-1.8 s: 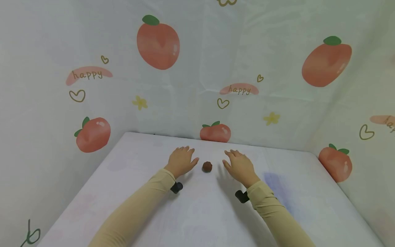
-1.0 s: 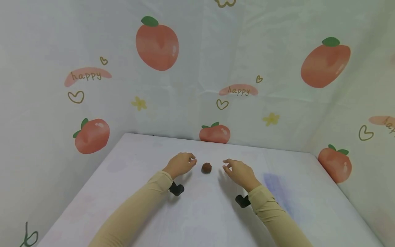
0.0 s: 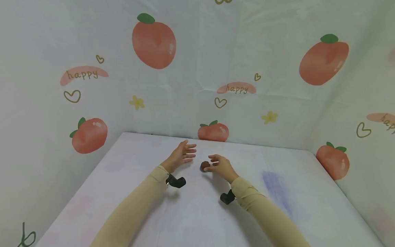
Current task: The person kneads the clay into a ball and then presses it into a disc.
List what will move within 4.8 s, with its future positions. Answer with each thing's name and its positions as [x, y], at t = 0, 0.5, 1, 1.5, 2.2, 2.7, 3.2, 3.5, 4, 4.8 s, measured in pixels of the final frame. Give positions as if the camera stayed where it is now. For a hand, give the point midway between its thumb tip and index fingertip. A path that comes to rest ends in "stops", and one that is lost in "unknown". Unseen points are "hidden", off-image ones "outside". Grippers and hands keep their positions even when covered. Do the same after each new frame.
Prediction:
brown clay ball: [205, 166] [205, 166] [202, 160] [198, 156] [199, 157] [209, 159] [213, 161] [206, 164] [217, 163] [215, 165]
left hand: [190, 144] [191, 144] [192, 145] [198, 143] [197, 142] [208, 144] [210, 147] [205, 141] [214, 149] [215, 149]
right hand: [204, 164] [202, 166] [200, 160] [196, 157] [199, 153] [212, 138] [218, 139] [210, 150] [218, 140] [217, 143]

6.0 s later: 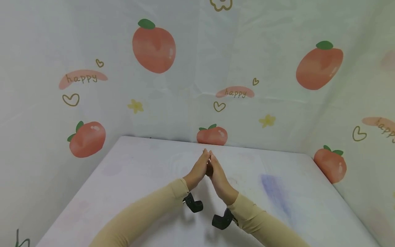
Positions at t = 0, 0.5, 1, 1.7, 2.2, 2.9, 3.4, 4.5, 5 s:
left hand: [206, 150] [210, 149] [214, 160] [209, 157] [203, 151] [206, 152] [207, 153] [202, 151] [207, 153]
right hand: [210, 153] [214, 153] [218, 146] [217, 148] [209, 158] [210, 156] [217, 146] [208, 159] [215, 154]

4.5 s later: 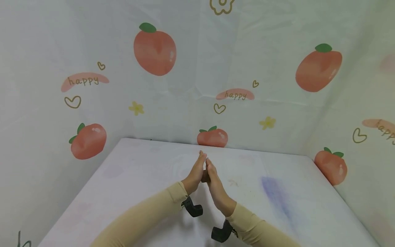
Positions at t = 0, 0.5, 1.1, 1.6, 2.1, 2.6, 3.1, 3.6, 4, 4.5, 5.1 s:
brown clay ball: [206, 176] [213, 175] [216, 174] [206, 177] [213, 175] [212, 179] [211, 174] [215, 182] [209, 177] [215, 177] [205, 176]
left hand: [202, 153] [207, 154] [208, 159] [199, 151] [207, 156] [209, 168] [205, 153] [208, 169] [203, 155] [208, 163] [200, 150]
right hand: [208, 160] [215, 155] [221, 144] [208, 160] [216, 154] [214, 152] [214, 158] [219, 153] [211, 161] [218, 150] [208, 166]

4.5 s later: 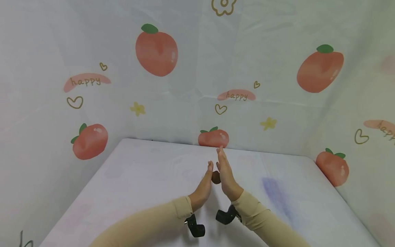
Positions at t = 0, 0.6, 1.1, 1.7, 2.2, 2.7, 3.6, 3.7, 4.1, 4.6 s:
brown clay ball: [216, 178] [207, 176] [220, 174] [212, 176] [217, 175] [217, 178] [213, 181] [216, 180] [217, 176] [214, 178]
left hand: [209, 163] [201, 150] [213, 164] [205, 157] [212, 157] [210, 161] [206, 161] [209, 165] [211, 158] [208, 162]
right hand: [219, 150] [209, 166] [221, 149] [213, 159] [219, 157] [219, 156] [213, 164] [217, 159] [219, 159] [215, 155]

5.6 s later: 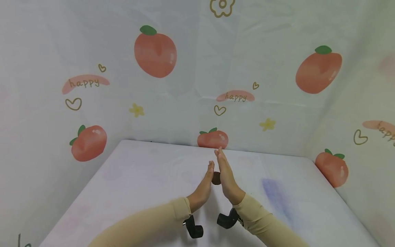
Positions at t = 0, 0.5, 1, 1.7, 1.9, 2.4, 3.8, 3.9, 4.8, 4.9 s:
brown clay ball: [217, 178] [208, 178] [217, 181] [211, 181] [217, 180] [208, 179] [215, 176] stops
left hand: [210, 165] [202, 149] [211, 166] [204, 161] [211, 168] [203, 152] [208, 163] [210, 163] [213, 160] [211, 156]
right hand: [218, 152] [210, 166] [218, 153] [211, 163] [218, 152] [210, 169] [217, 152] [219, 152] [221, 151] [218, 156]

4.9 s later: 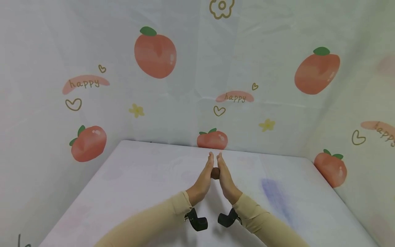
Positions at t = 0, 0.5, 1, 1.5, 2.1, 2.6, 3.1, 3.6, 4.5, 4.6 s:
brown clay ball: [215, 174] [215, 177] [207, 178] [218, 177] [213, 179] [211, 182] [216, 182] [209, 180] [211, 184] [212, 183]
left hand: [210, 156] [213, 165] [204, 154] [214, 163] [208, 161] [207, 157] [212, 166] [204, 159] [205, 166] [207, 169]
right hand: [218, 156] [217, 155] [208, 167] [218, 156] [216, 160] [210, 169] [217, 158] [210, 161] [212, 162] [216, 159]

